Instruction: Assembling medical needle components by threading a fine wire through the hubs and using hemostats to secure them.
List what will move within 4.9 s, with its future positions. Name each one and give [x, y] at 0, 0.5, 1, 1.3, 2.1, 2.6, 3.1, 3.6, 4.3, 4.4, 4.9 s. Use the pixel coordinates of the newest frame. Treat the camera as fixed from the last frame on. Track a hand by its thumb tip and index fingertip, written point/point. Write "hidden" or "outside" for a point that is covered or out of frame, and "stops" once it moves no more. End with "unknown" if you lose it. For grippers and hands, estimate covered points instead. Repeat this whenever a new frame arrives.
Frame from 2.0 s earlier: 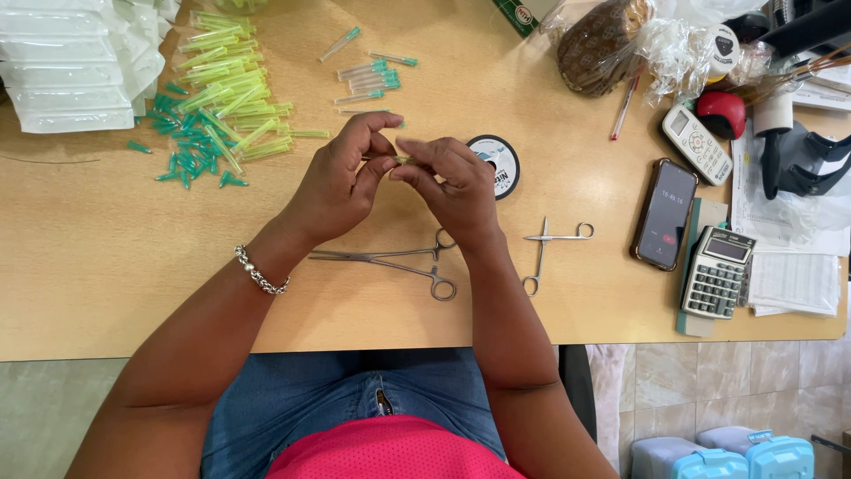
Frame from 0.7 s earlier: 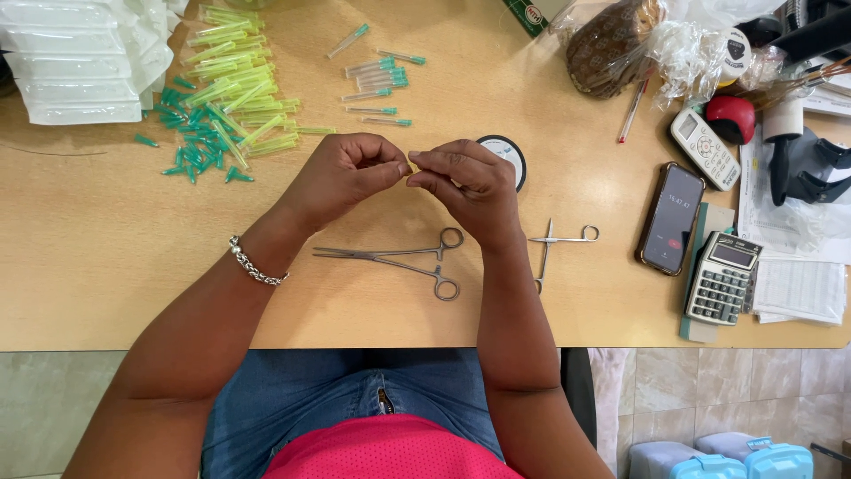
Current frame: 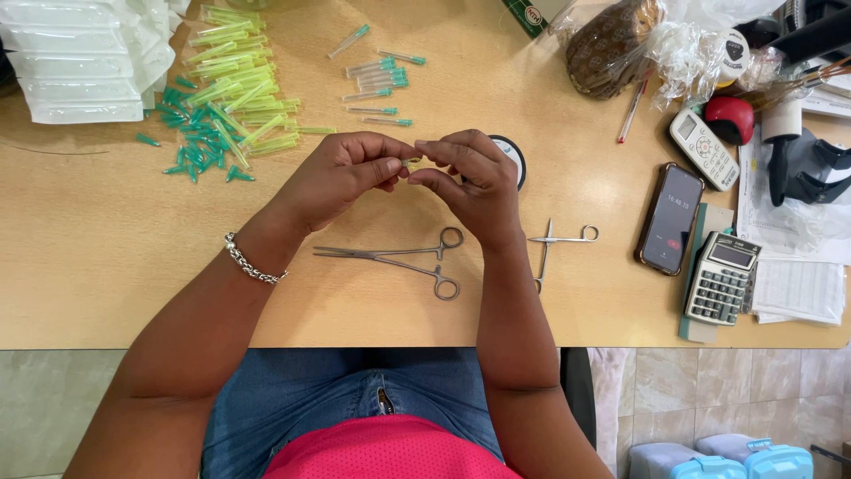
needle with teal hub: [398, 122] [398, 122] [398, 122] [398, 122] [398, 122] [398, 122] [397, 125] [397, 149] [400, 153] stops
left hand: [397, 167]/[415, 158] [399, 164]/[411, 141] [402, 166]/[410, 156] [401, 169]/[410, 161] [405, 161]/[409, 150] [251, 52]/[254, 56] [368, 126]/[353, 110] [393, 142]/[381, 146] [334, 99]/[339, 109] [346, 117]/[359, 107] [372, 133]/[363, 134]
right hand: [408, 170]/[418, 144] [408, 167]/[417, 149] [411, 164]/[417, 152] [410, 160]/[414, 154] [410, 152]/[412, 148] [427, 138]/[421, 134] [407, 145]/[407, 124] [404, 148]/[405, 145] [483, 133]/[478, 132] [450, 146]/[442, 149] [446, 176]/[456, 128]

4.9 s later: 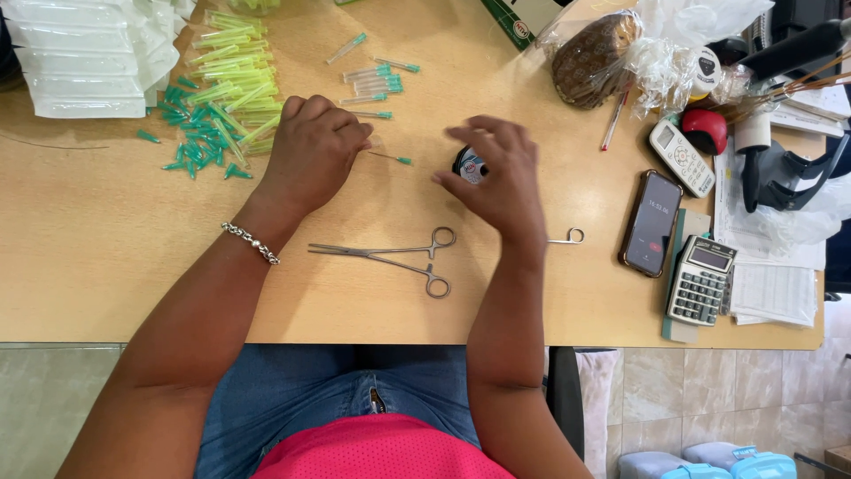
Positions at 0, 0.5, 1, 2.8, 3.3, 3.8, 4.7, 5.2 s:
black spool of green nylon line: [473, 168] [471, 147] [439, 145] [493, 163] [437, 260] [455, 234] [483, 180] [478, 176]
left hand: [369, 136]/[360, 137] [406, 163]/[403, 129] [408, 171]/[417, 143] unknown
right hand: [439, 178]/[450, 132] [440, 190]/[492, 99] [411, 176]/[453, 105] [467, 159]/[489, 129] [437, 225]/[423, 226] [449, 199]/[444, 203] [471, 148]/[477, 143] [507, 196]/[535, 158]

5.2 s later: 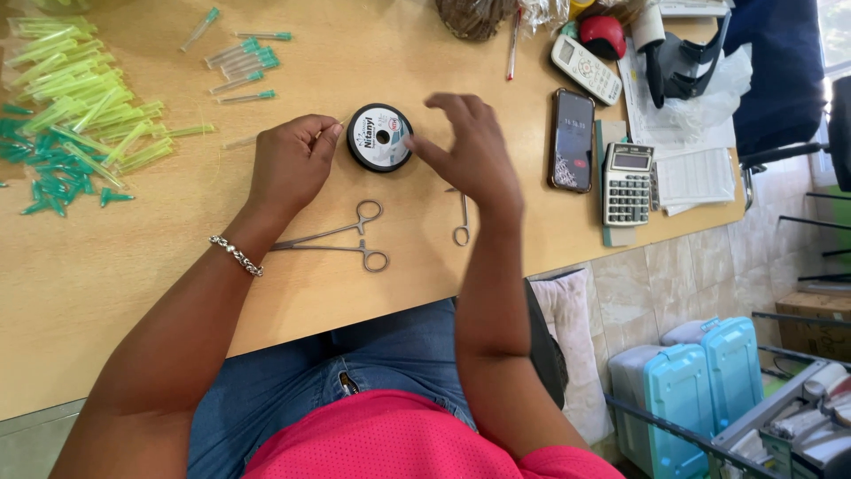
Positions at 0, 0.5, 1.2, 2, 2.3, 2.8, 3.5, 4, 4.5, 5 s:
black spool of green nylon line: [380, 137] [380, 137] [380, 137] [380, 137] [380, 137] [383, 103] [391, 80] stops
small steel scissors: [463, 217] [468, 201] [478, 185] [389, 157] [449, 147] hidden hidden [441, 143] stops
needle with teal hub: [286, 141] [286, 141] [286, 141] [286, 141] [286, 141] [286, 141] [286, 141] [235, 103] [164, 50] [220, 91]
left hand: [333, 130]/[341, 136] [332, 130]/[341, 135] [331, 128]/[340, 130] [328, 129]/[338, 129] [331, 129]/[341, 130] [329, 133]/[339, 134] [275, 111]/[282, 110] [300, 125]/[289, 132] [176, 54]/[166, 41] [225, 93]/[223, 83]
right hand: [410, 152]/[429, 105] [479, 210]/[484, 192] [476, 208]/[483, 196] [386, 158]/[387, 164] [458, 173]/[466, 165] [383, 142]/[379, 123] [405, 89]/[400, 84] [497, 63]/[494, 56] [445, 59]/[448, 56] [304, 126]/[304, 130]

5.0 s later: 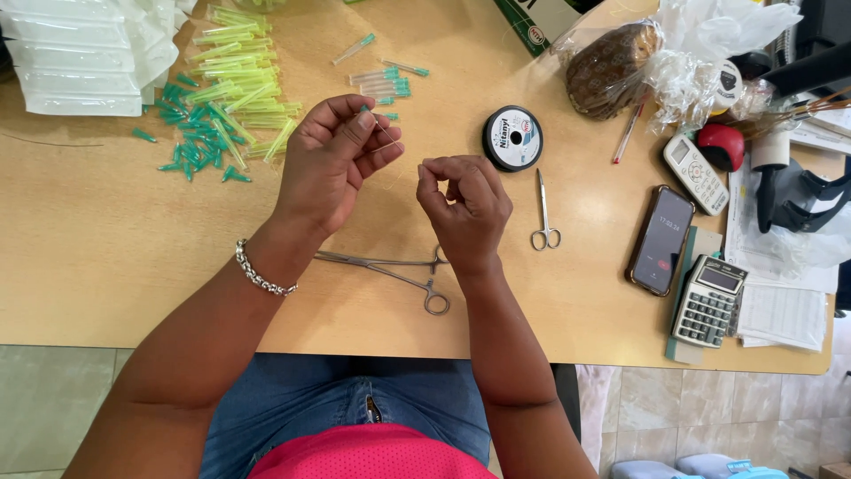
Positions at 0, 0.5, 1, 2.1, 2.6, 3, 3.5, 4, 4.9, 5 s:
needle with teal hub: [368, 114] [372, 121] [378, 125] [381, 129] [382, 130] [383, 131] [386, 134] [355, 107] [367, 115] [375, 122]
strand of fine green nylon line: hidden hidden [407, 171] hidden hidden hidden [408, 167] [394, 158] [391, 158] [395, 164]
left hand: [369, 116]/[370, 106] [373, 123]/[372, 110] [377, 126]/[377, 112] [382, 131]/[383, 118] [384, 132]/[385, 119] [385, 132]/[386, 120] [387, 136]/[386, 122] [353, 110]/[354, 97] [365, 117]/[348, 81] [374, 124]/[356, 85]
right hand: [427, 164]/[428, 169] [423, 178]/[423, 183] [418, 183]/[428, 196] [417, 183]/[428, 193] [417, 183]/[427, 194] [418, 184]/[427, 195] [415, 177]/[422, 189] [405, 176]/[413, 176] [403, 176]/[406, 174] [400, 178]/[412, 169]

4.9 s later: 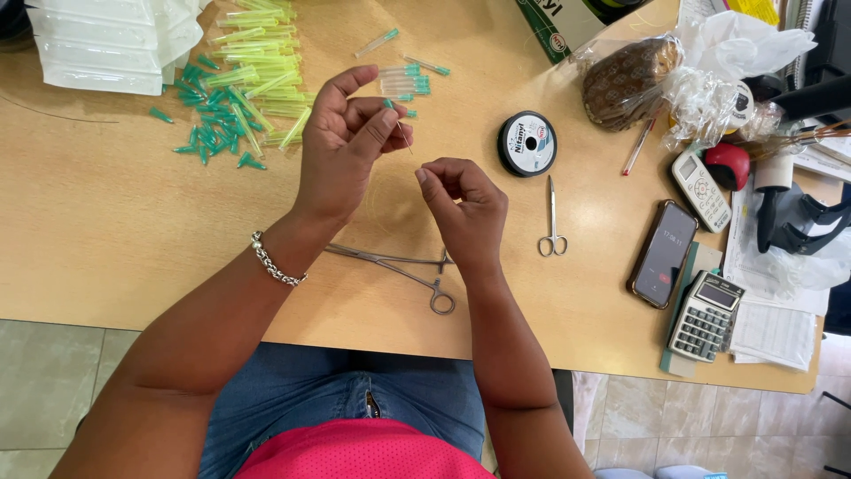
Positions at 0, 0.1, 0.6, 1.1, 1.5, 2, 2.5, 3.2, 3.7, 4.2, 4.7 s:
needle with teal hub: [392, 112] [400, 120] [446, 186] [433, 180] [435, 185] [434, 183] [435, 182] [436, 186] [437, 188] [437, 188] [410, 137]
strand of fine green nylon line: [412, 156] [415, 162] [452, 176] [430, 207] [412, 232] [413, 230] [414, 234] [416, 228] [419, 225] [419, 224] hidden
left hand: [392, 114]/[376, 76] [400, 122]/[383, 81] [446, 191]/[441, 139] [434, 179]/[437, 169] [436, 186]/[439, 176] [436, 184]/[439, 174] [437, 184]/[439, 173] [439, 187]/[442, 176] [440, 191]/[444, 179] [439, 190]/[443, 178] [399, 131]/[398, 123]
right hand: [422, 175]/[426, 173] [419, 177]/[432, 169] [463, 157]/[461, 160] [630, 148]/[623, 150] [459, 162]/[465, 157] [454, 163]/[455, 152] [454, 161]/[452, 153] [459, 159]/[453, 156] [464, 156]/[460, 155] [466, 154]/[459, 153] [427, 268]/[420, 228]

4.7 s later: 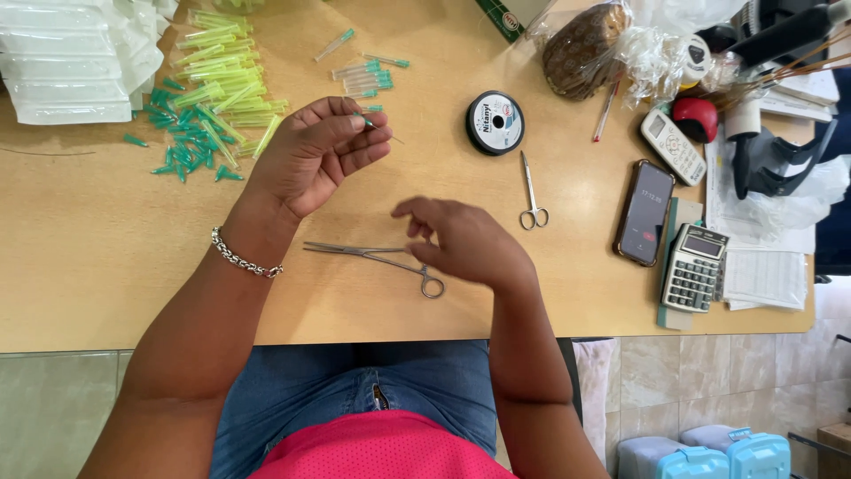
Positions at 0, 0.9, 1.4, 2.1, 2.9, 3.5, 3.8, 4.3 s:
long steel hemostat: [376, 255] [372, 263] [380, 264] [343, 156] [359, 152] stops
needle with teal hub: [374, 126] [355, 100] [350, 95] [321, 73] [339, 82] [343, 90] stops
left hand: [362, 121]/[360, 115] [344, 107]/[329, 95] [340, 103]/[325, 93] [311, 81]/[293, 76] [325, 86]/[335, 81] [331, 94]/[338, 88] [332, 94]/[339, 90] [337, 94]/[339, 97]
right hand: [411, 251]/[400, 215] [426, 302]/[423, 268] [444, 286]/[438, 269] [337, 237]/[351, 221] [345, 229]/[371, 222] [350, 235]/[372, 226] stops

